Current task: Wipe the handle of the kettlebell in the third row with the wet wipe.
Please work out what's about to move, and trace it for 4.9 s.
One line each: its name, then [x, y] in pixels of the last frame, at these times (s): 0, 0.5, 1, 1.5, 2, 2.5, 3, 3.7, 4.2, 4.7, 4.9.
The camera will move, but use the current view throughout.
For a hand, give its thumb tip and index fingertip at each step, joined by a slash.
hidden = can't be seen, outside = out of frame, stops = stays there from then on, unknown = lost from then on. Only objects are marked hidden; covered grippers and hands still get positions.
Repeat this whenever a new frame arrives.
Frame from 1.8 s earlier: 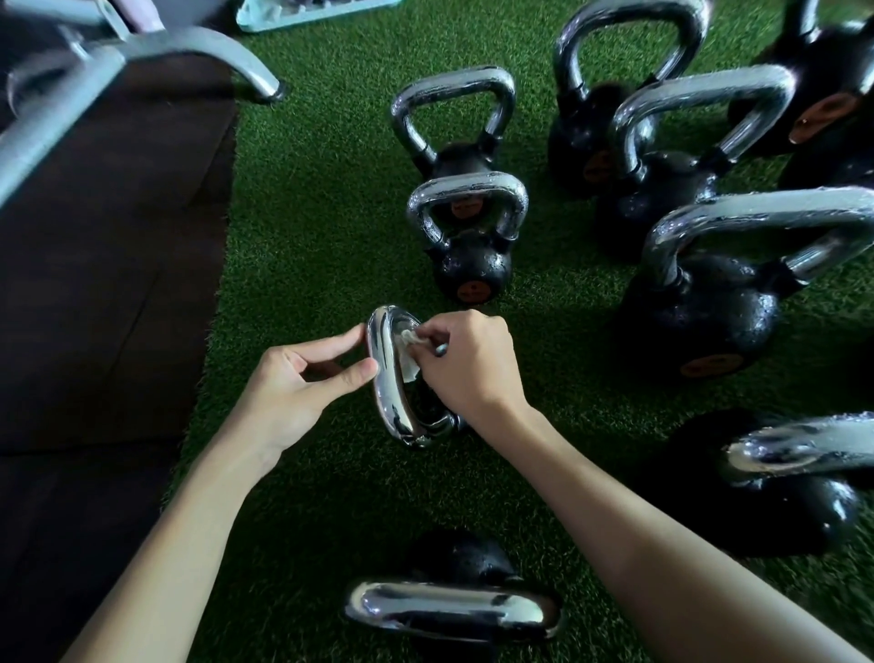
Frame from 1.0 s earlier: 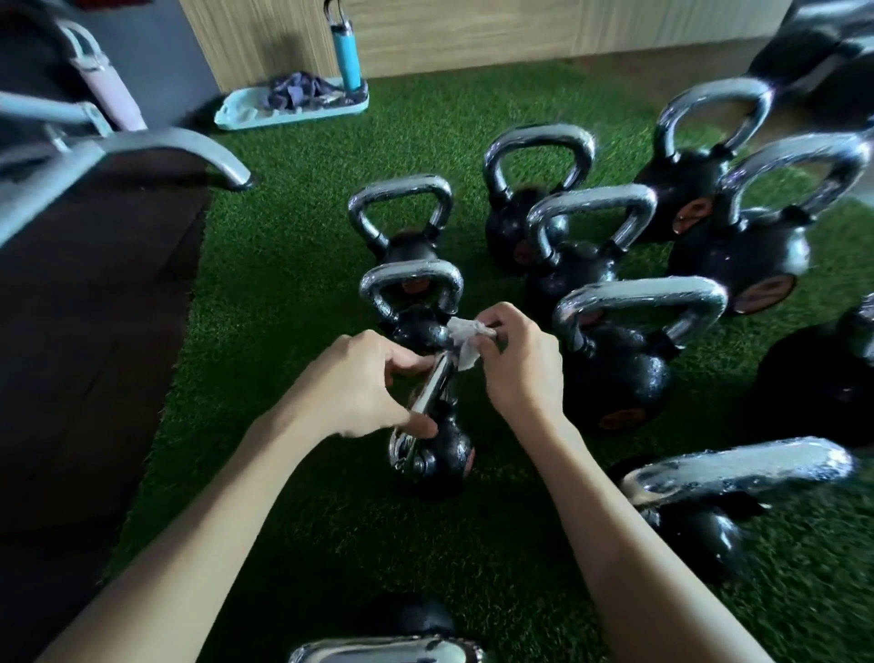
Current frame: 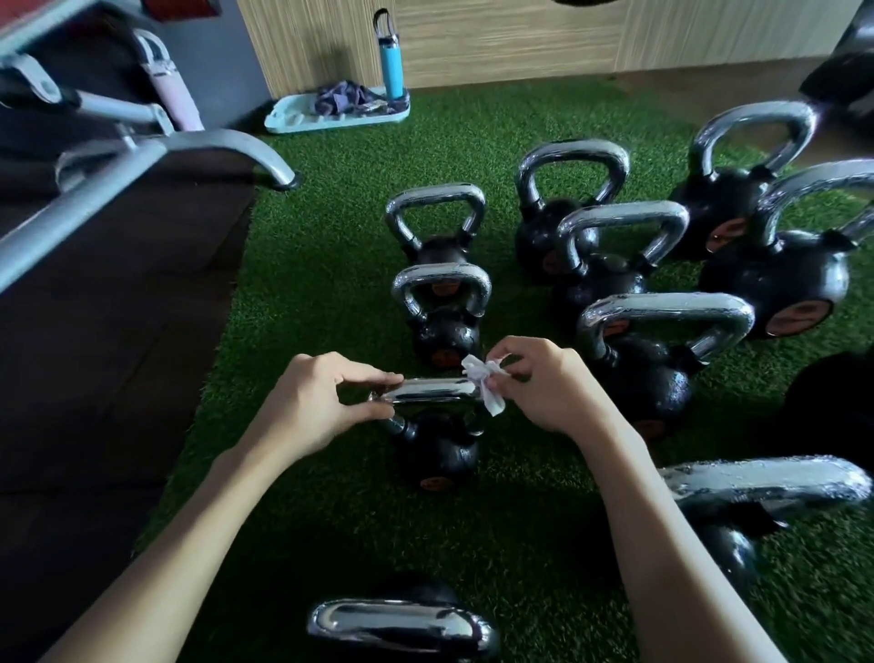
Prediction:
white wet wipe: [485, 380] [467, 275] [433, 262] [408, 281] [429, 278] [440, 289] [460, 299] [424, 256] [415, 267] [399, 285] [395, 304]
small black kettlebell with chrome handle: [444, 317] [437, 312] [431, 313] [419, 317] [422, 316] [411, 317] [420, 314] [424, 309] [438, 312] stops
left hand: [395, 414]/[400, 374] [419, 281]/[419, 257] [413, 281]/[409, 268] [400, 294]/[400, 279] [395, 294]/[396, 280] [372, 306]/[369, 287] [388, 291]/[387, 276] [421, 259]/[417, 237] [422, 256]/[416, 250] [393, 287]/[391, 275] [393, 304]/[391, 296]
right hand: [489, 376]/[486, 365] [469, 265]/[474, 263] [435, 265]/[433, 254] [417, 279]/[398, 270] [423, 267]/[421, 268] [444, 285]/[442, 277] [463, 291]/[468, 289] [429, 255]/[432, 253] [448, 267]/[449, 253] stops

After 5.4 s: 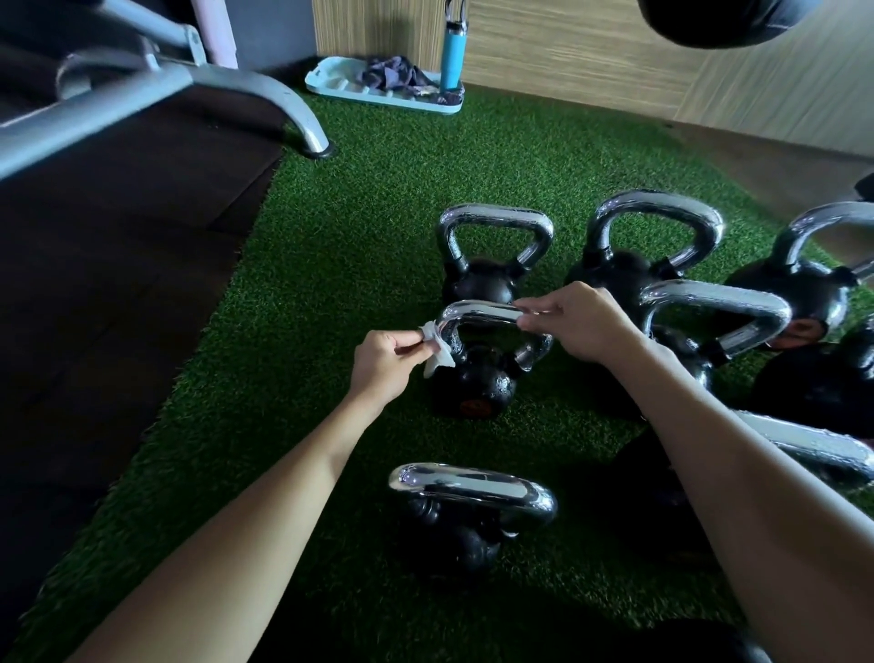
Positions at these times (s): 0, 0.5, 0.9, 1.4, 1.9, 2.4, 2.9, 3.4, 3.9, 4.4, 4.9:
white wet wipe: [436, 349] [460, 332] [462, 322] [477, 309] [514, 370] [493, 385] [525, 340] [589, 335] [517, 321] [459, 327] [446, 317]
small black kettlebell with chrome handle: [482, 362] [484, 361] [481, 362] [484, 363] [490, 364] [496, 363] [510, 377] [504, 367] [483, 367] [468, 369] [461, 371]
left hand: [435, 347]/[432, 338] [463, 334]/[449, 322] [465, 319]/[457, 317] [491, 308]/[475, 302] [518, 379]/[503, 363] [494, 391]/[490, 373] [529, 349]/[514, 326] [570, 337]/[491, 290] [486, 348]/[446, 288] [449, 383]/[434, 291] [440, 384]/[423, 293]
right hand: [515, 316]/[514, 301] [500, 337]/[514, 338] [503, 335]/[512, 340] [505, 331]/[512, 339] [515, 332]/[525, 350] [509, 334]/[514, 340] [537, 340]/[522, 328] [587, 327]/[598, 320] [520, 313]/[530, 307] [461, 330]/[467, 325] [441, 314]/[447, 303]

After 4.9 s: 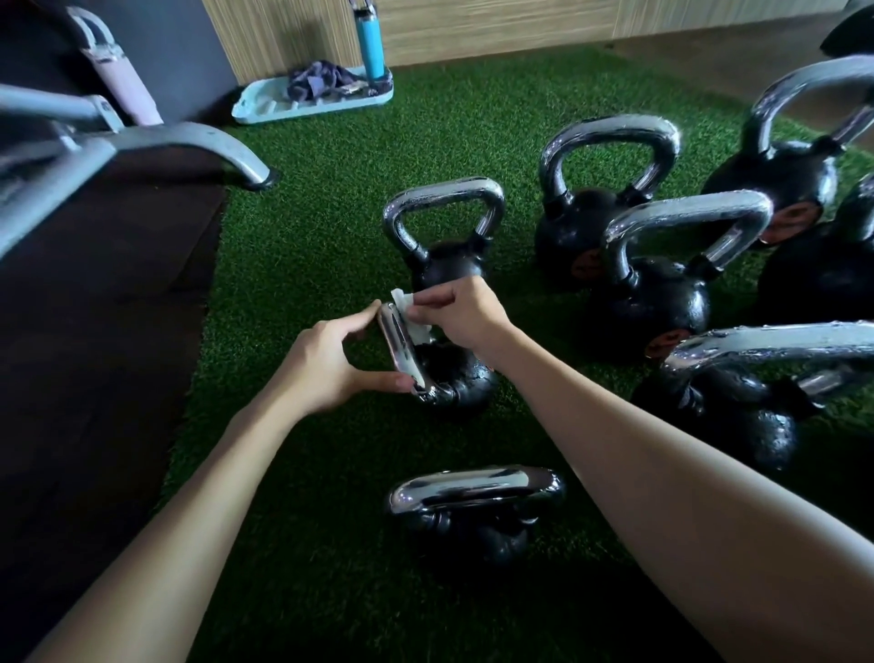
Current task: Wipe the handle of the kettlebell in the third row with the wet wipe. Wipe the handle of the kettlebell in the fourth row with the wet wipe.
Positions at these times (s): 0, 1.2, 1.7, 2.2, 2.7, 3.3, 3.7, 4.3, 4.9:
white wet wipe: [411, 314] [438, 385] [421, 369] [414, 352] [418, 349] [531, 295] [556, 298] [555, 304] [510, 245]
small black kettlebell with chrome handle: [437, 366] [424, 371] [434, 377] [434, 373] [432, 374] [473, 352] [482, 351] [465, 354] [460, 355]
left hand: [415, 388]/[381, 297] [404, 391]/[376, 304] [408, 392]/[381, 301] [404, 397]/[372, 302] [403, 394]/[381, 315] [504, 322]/[457, 272] [501, 341]/[476, 327] [430, 343]/[463, 287] [397, 219]/[364, 190]
right hand: [404, 313]/[409, 300] [440, 383]/[432, 368] [411, 372]/[416, 359] [400, 351]/[413, 344] [409, 324]/[412, 319] [535, 278]/[534, 274] [560, 283]/[557, 277] [559, 292]/[558, 283] [510, 232]/[514, 229]

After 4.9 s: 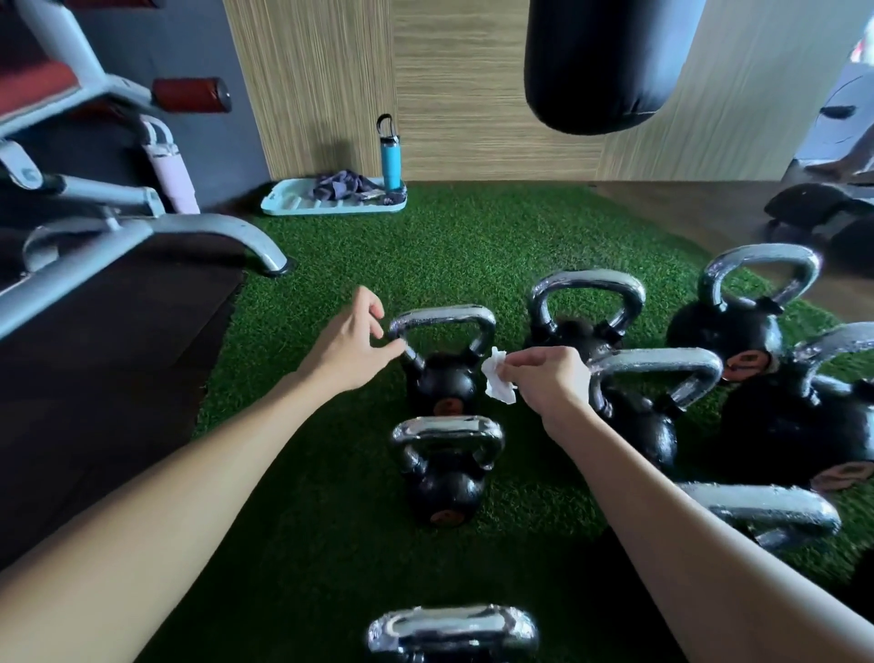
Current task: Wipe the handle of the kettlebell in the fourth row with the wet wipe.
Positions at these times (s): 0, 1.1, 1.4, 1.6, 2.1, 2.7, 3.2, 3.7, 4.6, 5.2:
white wet wipe: [498, 376] [441, 307] [475, 312] [450, 312] [481, 317] [473, 309] [438, 312] [431, 320] [435, 302] [423, 309]
left hand: [402, 342]/[377, 316] [426, 333]/[422, 314] [421, 338]/[416, 321] [428, 331]/[420, 320] [412, 344]/[407, 322] [444, 308]/[439, 295] [438, 303]/[437, 289] [427, 291]/[433, 289] [435, 298]/[428, 295] [424, 308]/[417, 300]
right hand: [499, 364]/[503, 363] [435, 305]/[439, 302] [466, 302]/[467, 305] [453, 311]/[444, 308] [482, 307]/[487, 332] [475, 307]/[482, 306] [443, 302]/[445, 304] [467, 312]/[465, 302] stops

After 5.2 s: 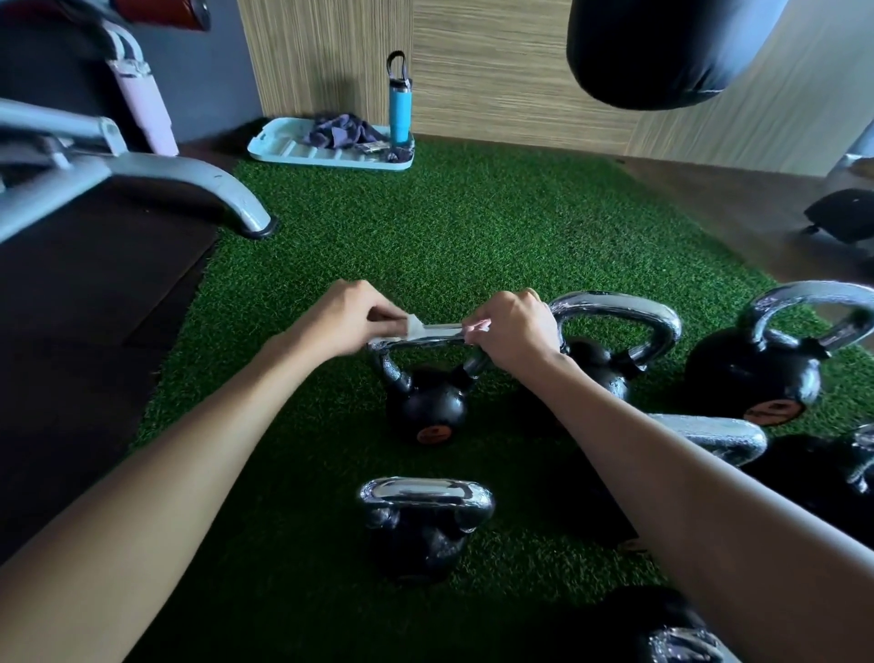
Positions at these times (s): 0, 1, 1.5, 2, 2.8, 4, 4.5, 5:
white wet wipe: [412, 328] [385, 381] [403, 347] [405, 333] [453, 365] [434, 361] [491, 337] [500, 343]
small black kettlebell with chrome handle: [429, 384] [429, 384] [431, 378] [428, 378] [438, 380] [434, 381] [442, 380] [447, 380]
left hand: [414, 330]/[407, 313] [382, 387]/[373, 378] [401, 351]/[387, 343] [407, 334]/[401, 335] [458, 383]/[452, 368] [423, 371]/[425, 348] [464, 352]/[452, 328] [490, 353]/[404, 307]
right hand: [469, 333]/[465, 326] [464, 336]/[463, 320] [450, 357]/[489, 373] [463, 359]/[466, 362] [467, 358]/[468, 364] [454, 362]/[458, 347] [503, 336]/[509, 336] [512, 339]/[523, 339]

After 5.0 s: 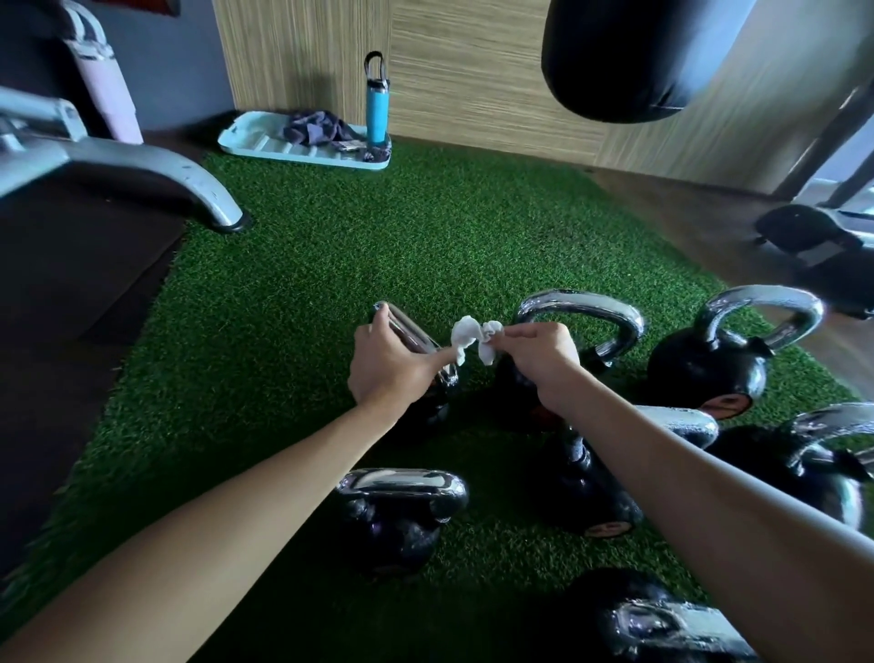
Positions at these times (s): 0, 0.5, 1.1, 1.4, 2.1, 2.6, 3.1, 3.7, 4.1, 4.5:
white wet wipe: [475, 338] [433, 338] [365, 341] [376, 339] [355, 325] [354, 400] [381, 405] [364, 409] [360, 410] [346, 405]
small black kettlebell with chrome handle: [423, 373] [391, 384] [386, 385] [389, 384] [388, 385] [373, 387] [372, 385] [375, 390] stops
left hand: [466, 347]/[381, 302] [390, 365]/[343, 321] [364, 378]/[334, 319] [364, 385]/[334, 322] [359, 383]/[335, 323] [346, 385]/[319, 330] [348, 385]/[320, 331] [344, 393]/[320, 333] [342, 399]/[319, 337] [339, 405]/[311, 343]
right hand: [487, 334]/[497, 333] [442, 329]/[451, 334] [374, 344]/[377, 341] [370, 345]/[380, 334] [352, 334]/[355, 326] [365, 404]/[361, 389] [379, 406]/[376, 394] [375, 404]/[361, 394] [375, 407]/[357, 399] [356, 399]/[350, 403]

